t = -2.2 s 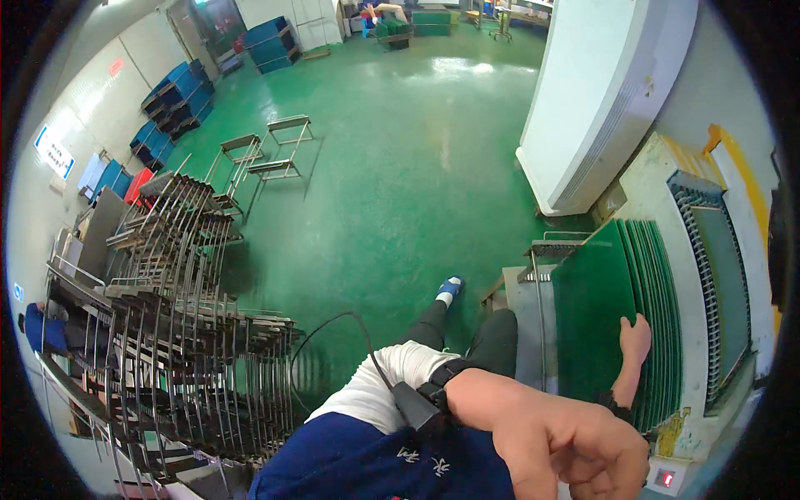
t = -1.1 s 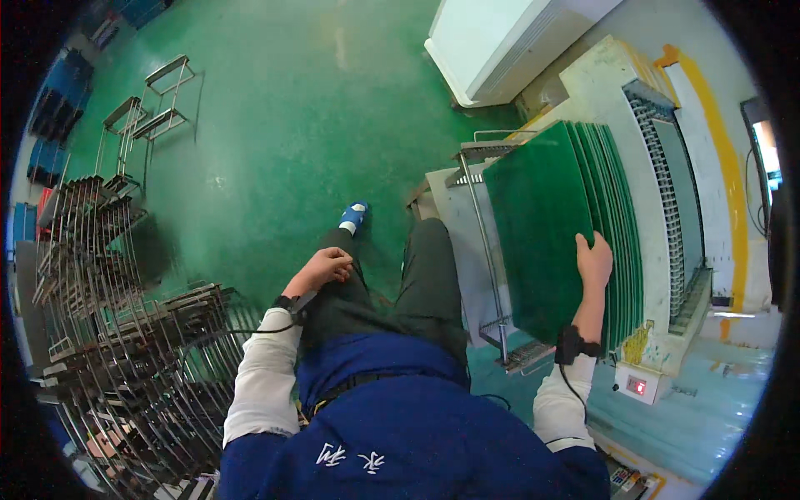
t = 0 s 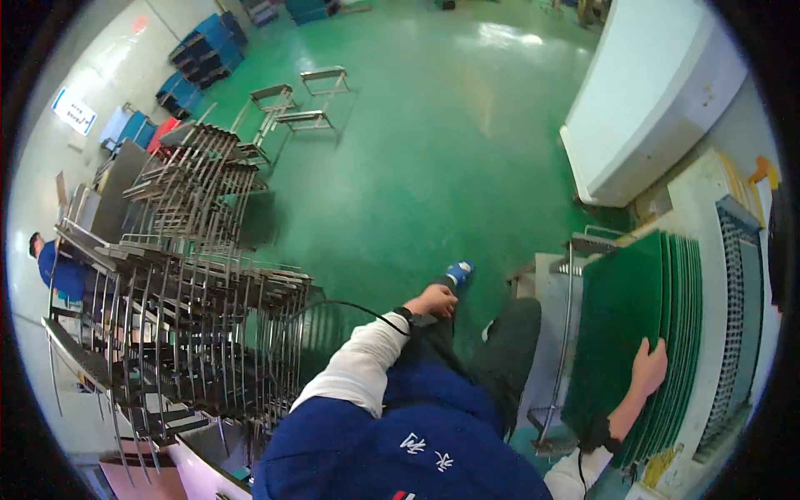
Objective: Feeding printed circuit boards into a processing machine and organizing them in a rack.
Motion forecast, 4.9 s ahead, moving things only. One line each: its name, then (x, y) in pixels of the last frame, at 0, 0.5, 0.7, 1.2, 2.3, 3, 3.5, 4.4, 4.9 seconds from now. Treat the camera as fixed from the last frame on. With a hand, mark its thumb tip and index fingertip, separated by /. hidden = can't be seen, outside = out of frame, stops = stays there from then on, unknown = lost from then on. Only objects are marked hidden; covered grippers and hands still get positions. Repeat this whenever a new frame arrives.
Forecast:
green printed circuit board: (615, 335) (617, 330) (616, 332) (617, 328) (619, 321) stops

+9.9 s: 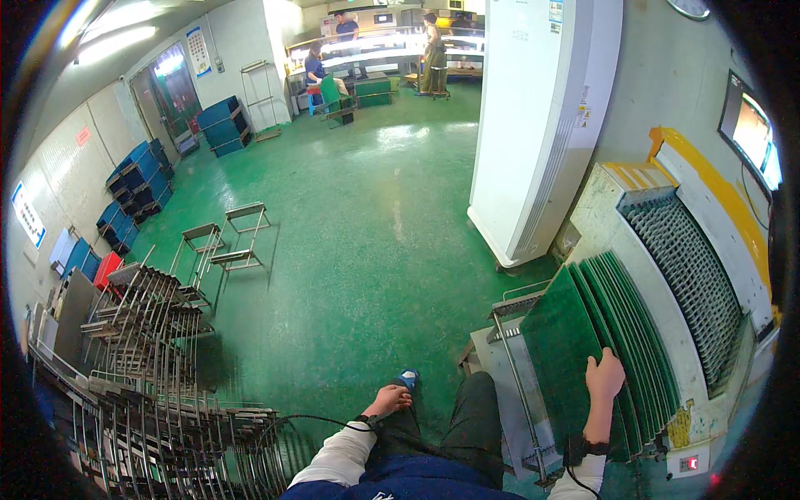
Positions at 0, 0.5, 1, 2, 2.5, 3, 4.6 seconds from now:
green printed circuit board: (564, 352) (565, 354) (568, 355) (567, 353) (568, 354) (566, 353) (607, 362)
right hand: (595, 362)/(607, 359) (596, 362)/(607, 357) (596, 363)/(608, 357) (596, 363)/(608, 356) (596, 363)/(609, 358) (596, 362)/(608, 357) (626, 329)/(636, 322)

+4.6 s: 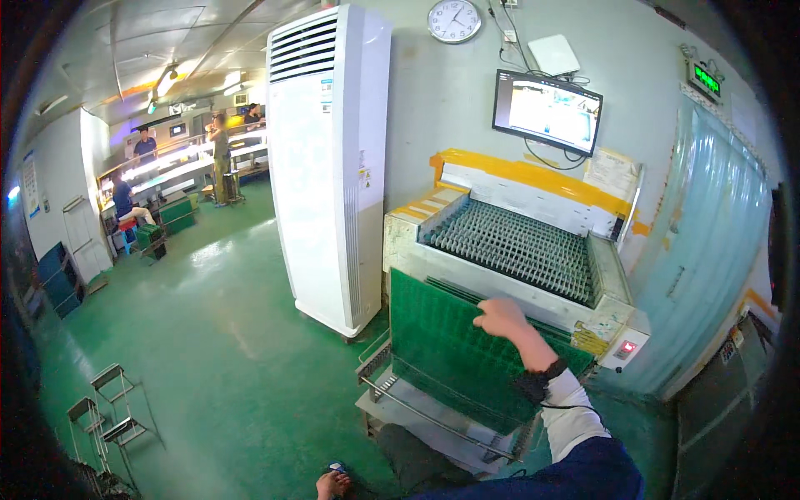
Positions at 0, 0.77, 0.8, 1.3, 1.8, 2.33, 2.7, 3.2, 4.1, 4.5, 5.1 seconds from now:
green printed circuit board: (472, 352) (516, 241) (520, 244) (531, 250) (524, 240) (529, 229) stops
right hand: (476, 322)/(482, 312) (557, 275)/(556, 272) (553, 278)/(553, 275) (538, 275)/(540, 277) (532, 258)/(523, 266) (511, 268)/(517, 259) (514, 260)/(520, 252) (523, 266)/(531, 263) (476, 354)/(478, 340) (471, 375)/(471, 357) (473, 361)/(478, 354)

